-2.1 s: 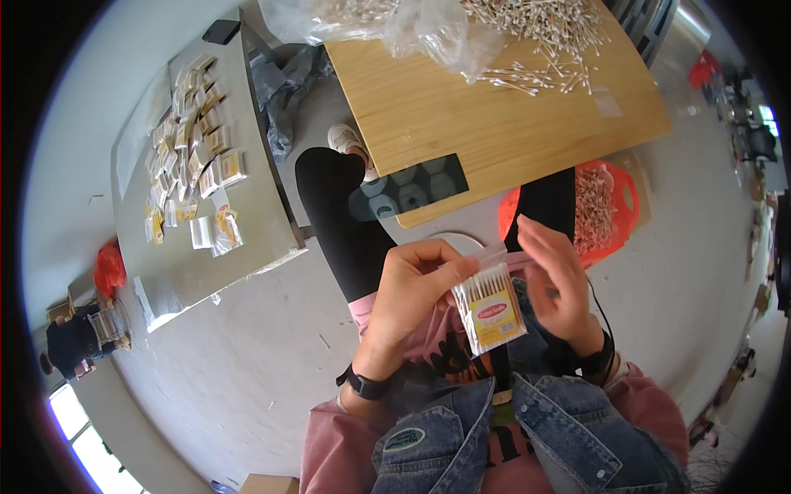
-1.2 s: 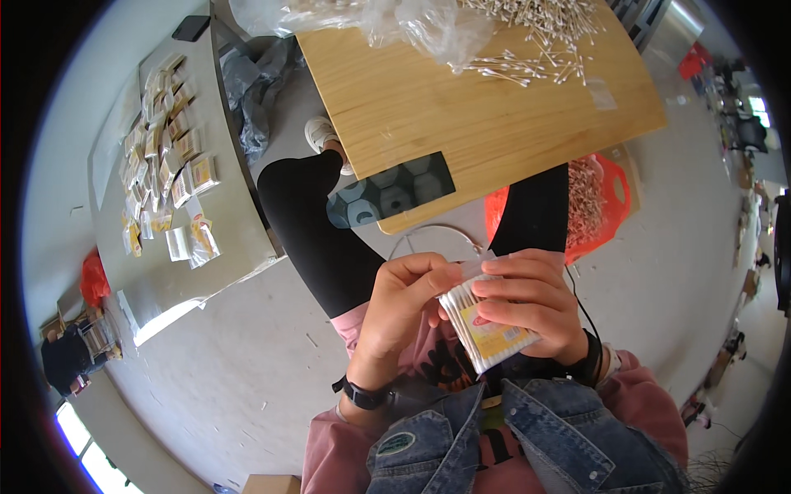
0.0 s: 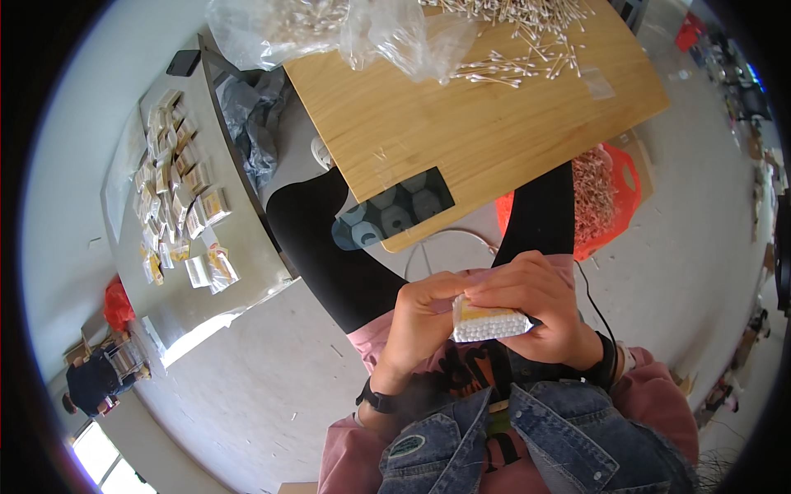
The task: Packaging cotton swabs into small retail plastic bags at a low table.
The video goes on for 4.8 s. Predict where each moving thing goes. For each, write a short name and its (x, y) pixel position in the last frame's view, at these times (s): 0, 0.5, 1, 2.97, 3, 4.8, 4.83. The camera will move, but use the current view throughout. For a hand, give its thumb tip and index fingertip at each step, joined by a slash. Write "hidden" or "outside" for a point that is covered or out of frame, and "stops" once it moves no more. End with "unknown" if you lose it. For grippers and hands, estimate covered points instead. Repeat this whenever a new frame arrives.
small zip bag of cotton swabs with yellow label: (489, 320) (484, 316) (493, 264) (477, 184) stops
left hand: (479, 308)/(481, 285) (480, 302)/(480, 285) (471, 300)/(472, 283) (465, 209)/(460, 180) (466, 209)/(462, 180) (459, 194)/(453, 183) (460, 195)/(454, 185)
right hand: (488, 322)/(477, 297) (489, 317)/(477, 290) (492, 286)/(502, 236) (497, 191)/(489, 166) (497, 191)/(489, 167) (499, 182)/(493, 164) (500, 184)/(493, 165)

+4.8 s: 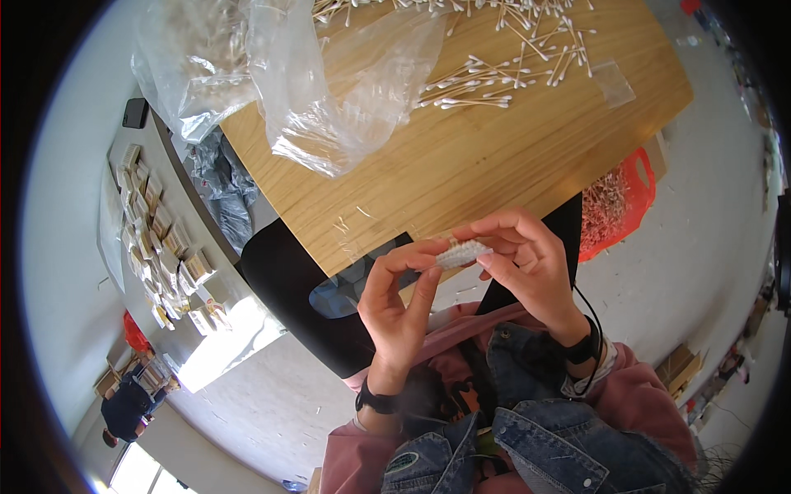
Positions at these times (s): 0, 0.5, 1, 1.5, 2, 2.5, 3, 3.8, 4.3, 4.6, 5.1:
small zip bag of cotton swabs with yellow label: (460, 253) (463, 262) (458, 260) (459, 259) (463, 263) (458, 258) (477, 245) (469, 282) (465, 279) (472, 280) (473, 294)
left hand: (435, 269)/(426, 259) (449, 285)/(447, 280) (441, 273)/(437, 267) (440, 270)/(437, 265) (454, 278)/(439, 264) (462, 274)/(443, 253) (462, 282)/(437, 246) (458, 303)/(439, 262) (439, 295)/(429, 263) (450, 303)/(433, 275) (462, 310)/(453, 282)
right hand: (481, 254)/(474, 228) (489, 271)/(491, 257) (487, 257)/(486, 251) (487, 254)/(485, 248) (489, 261)/(480, 235) (486, 277)/(481, 237) (482, 264)/(475, 229) (475, 298)/(475, 250) (469, 300)/(460, 270) (472, 288)/(460, 260) (482, 298)/(457, 266)

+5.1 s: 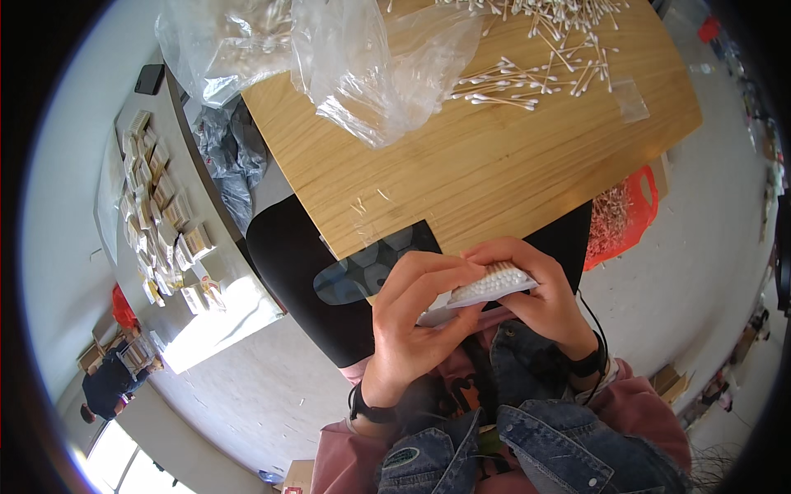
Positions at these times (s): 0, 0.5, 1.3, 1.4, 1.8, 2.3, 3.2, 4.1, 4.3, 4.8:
small zip bag of cotton swabs with yellow label: (488, 285) (489, 285) (485, 279) (484, 276) (477, 264) (483, 272) (491, 271) (464, 235) stops
left hand: (476, 301)/(474, 270) (472, 298)/(476, 271) (468, 294)/(470, 265) (465, 292)/(466, 262) (472, 284)/(459, 252) (476, 283)/(465, 263) (476, 289)/(471, 270) (461, 252)/(446, 209) (458, 254)/(446, 208) (463, 250)/(456, 216)
right hand: (494, 292)/(474, 257) (494, 294)/(475, 260) (485, 290)/(471, 264) (481, 287)/(470, 265) (479, 291)/(470, 262) (483, 270)/(476, 243) (497, 280)/(483, 254) (487, 246)/(477, 232) (489, 245)/(477, 234) (488, 240)/(478, 227)

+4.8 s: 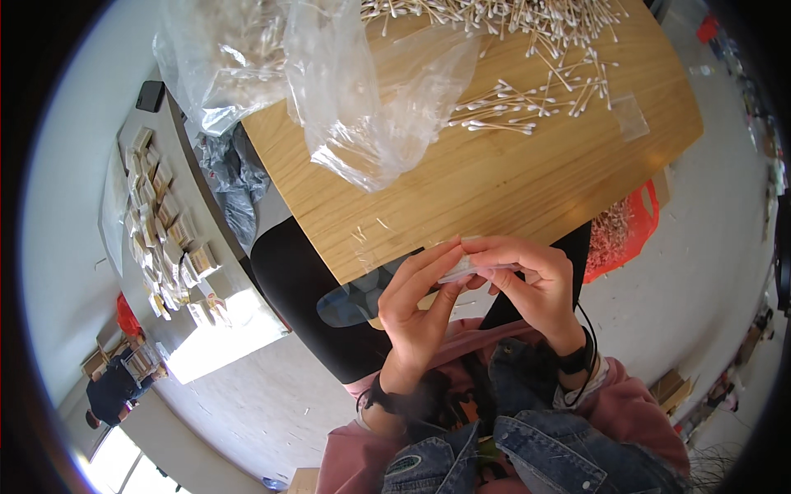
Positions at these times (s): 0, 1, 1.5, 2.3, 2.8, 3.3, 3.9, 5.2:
small zip bag of cotton swabs with yellow label: (465, 264) (460, 266) (462, 264) (470, 259) (465, 276) (439, 376) (419, 404) (420, 384)
left hand: (461, 275)/(453, 244) (460, 270)/(450, 259) (443, 273)/(443, 253) (445, 270)/(455, 259) (454, 286)/(450, 252) (433, 380)/(422, 360) (417, 404)/(412, 408) (439, 385)/(418, 366)
right hand: (484, 268)/(474, 254) (477, 264)/(476, 257) (483, 260)/(472, 248) (488, 251)/(477, 247) (496, 281)/(476, 236) (468, 375)/(444, 352) (455, 416)/(423, 405) (453, 392)/(442, 375)

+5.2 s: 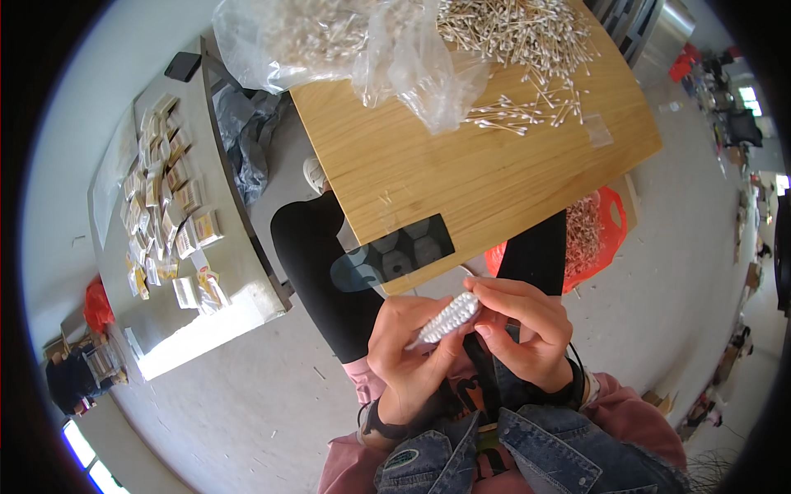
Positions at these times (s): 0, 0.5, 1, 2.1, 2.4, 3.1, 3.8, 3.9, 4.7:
small zip bag of cotton swabs with yellow label: (449, 319) (462, 315) (467, 323) (475, 321) (484, 324) (487, 322) (485, 336) (484, 336) (386, 311)
left hand: (462, 327)/(444, 303) (461, 331)/(438, 296) (458, 328)/(443, 297) (462, 330)/(432, 304) (460, 332)/(439, 320) (454, 325)/(441, 315) (466, 322)/(461, 298) (465, 322)/(460, 298) (394, 310)/(390, 293)
right hand: (480, 322)/(478, 289) (476, 333)/(479, 302) (480, 340)/(484, 311) (488, 331)/(489, 308) (493, 340)/(494, 306) (492, 335)/(493, 307) (480, 339)/(485, 307) (479, 340)/(484, 308) (358, 333)/(334, 288)

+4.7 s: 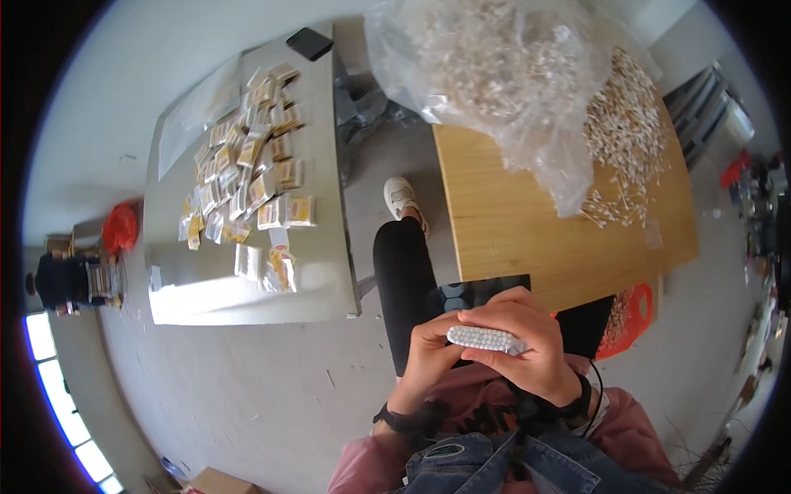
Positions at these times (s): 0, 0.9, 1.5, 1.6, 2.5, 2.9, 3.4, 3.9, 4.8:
small zip bag of cotton swabs with yellow label: (484, 340) (546, 332) (570, 336) (572, 332) (573, 275) (567, 273) (564, 287) (564, 278) (561, 281)
left hand: (478, 341)/(480, 326) (545, 352)/(553, 321) (573, 353)/(584, 320) (575, 349)/(584, 319) (565, 285)/(570, 271) (554, 284)/(558, 272) (556, 299)/(559, 288) (556, 287)/(559, 278) (544, 284)/(545, 275)
right hand: (466, 352)/(467, 312) (546, 327)/(542, 303) (561, 322)/(551, 319) (572, 318)/(561, 313) (579, 282)/(583, 276) (578, 282)/(580, 281) (574, 293)/(579, 293) (576, 281)/(577, 278) (576, 283)/(581, 284)

